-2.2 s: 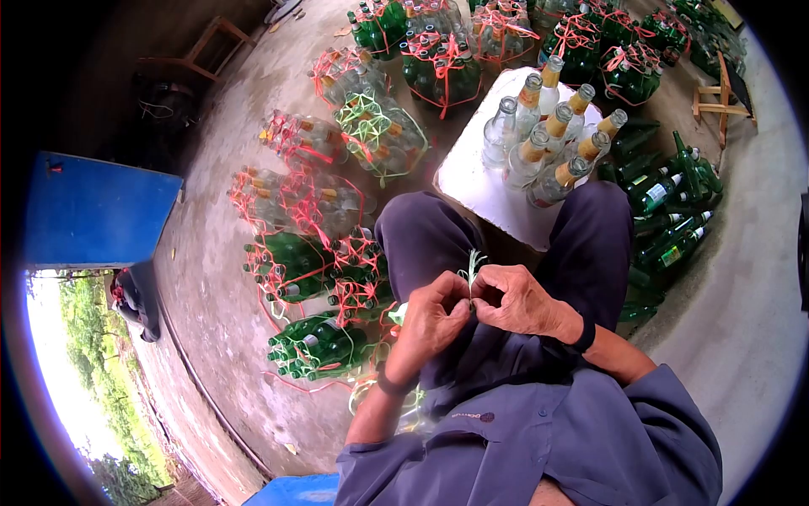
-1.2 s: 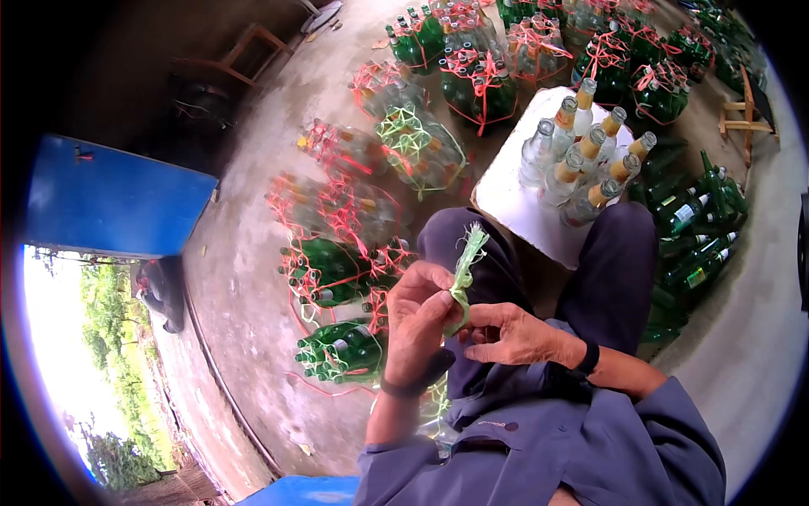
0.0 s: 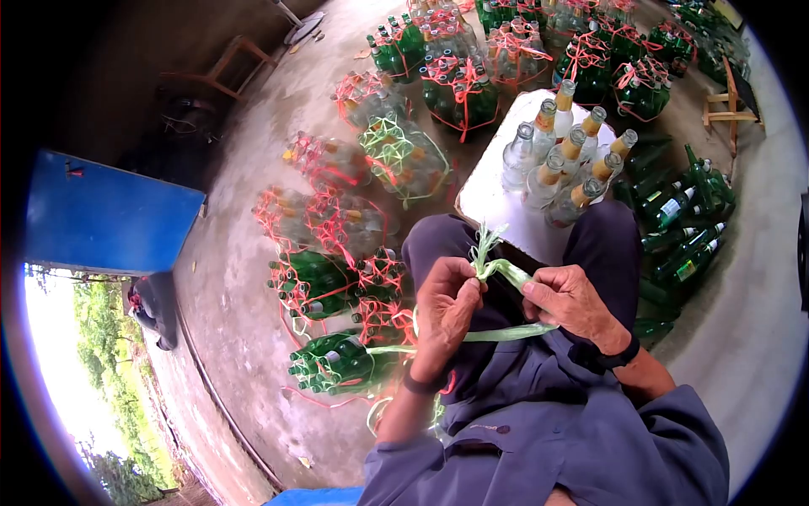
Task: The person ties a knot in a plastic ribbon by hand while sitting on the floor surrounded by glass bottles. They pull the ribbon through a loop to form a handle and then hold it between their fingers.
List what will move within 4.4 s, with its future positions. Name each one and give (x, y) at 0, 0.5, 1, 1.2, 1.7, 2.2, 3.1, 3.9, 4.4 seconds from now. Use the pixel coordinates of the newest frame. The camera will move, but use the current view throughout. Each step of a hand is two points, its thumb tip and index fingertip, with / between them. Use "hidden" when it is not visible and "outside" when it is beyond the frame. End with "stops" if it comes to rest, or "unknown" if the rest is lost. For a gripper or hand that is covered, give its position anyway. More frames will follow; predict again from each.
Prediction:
light green plastic ribbon: (488, 269) (523, 280) (523, 281) (526, 280) (515, 281) (524, 294) (526, 313) (524, 311) (518, 311)
left hand: (475, 276)/(473, 268) (515, 287)/(513, 282) (520, 286)/(515, 279) (519, 285)/(514, 278) (510, 280)/(510, 275) (518, 291)/(516, 286) (521, 298)/(519, 292) (523, 312)/(516, 303) (510, 315)/(512, 305)
right hand: (526, 284)/(530, 306) (556, 262)/(560, 248) (530, 292)/(534, 278) (534, 292)/(539, 282) (523, 317)/(525, 310) (537, 292)/(537, 285) (537, 305)/(528, 289) (533, 306)/(539, 300) (530, 310)/(532, 302)

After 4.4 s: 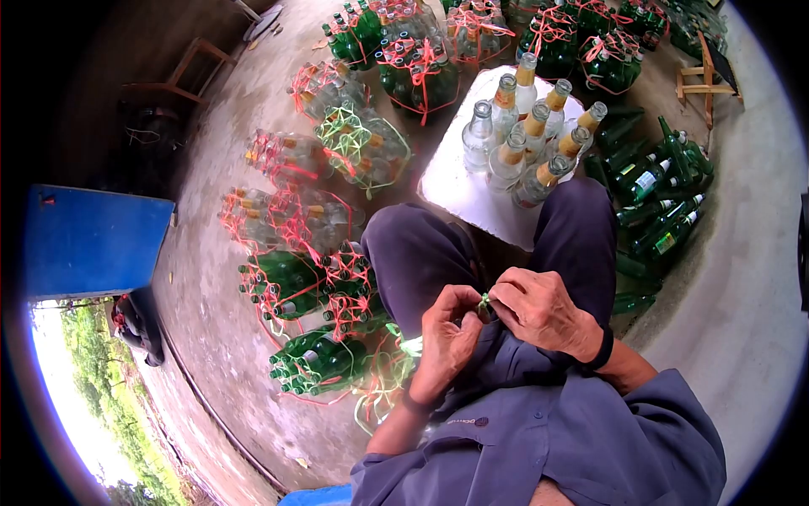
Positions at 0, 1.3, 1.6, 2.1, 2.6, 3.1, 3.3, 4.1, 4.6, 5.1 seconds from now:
light green plastic ribbon: (484, 302) (484, 303) (485, 309) (482, 307) (466, 292) (470, 295) stops
right hand: (498, 300)/(498, 293) (495, 300)/(497, 295) (493, 305)/(496, 299) (491, 301)/(493, 297) (494, 289)/(499, 276) (481, 305)/(484, 291) (481, 303)/(483, 295) (485, 307)/(487, 305) (484, 308)/(483, 302) (487, 311)/(489, 308)

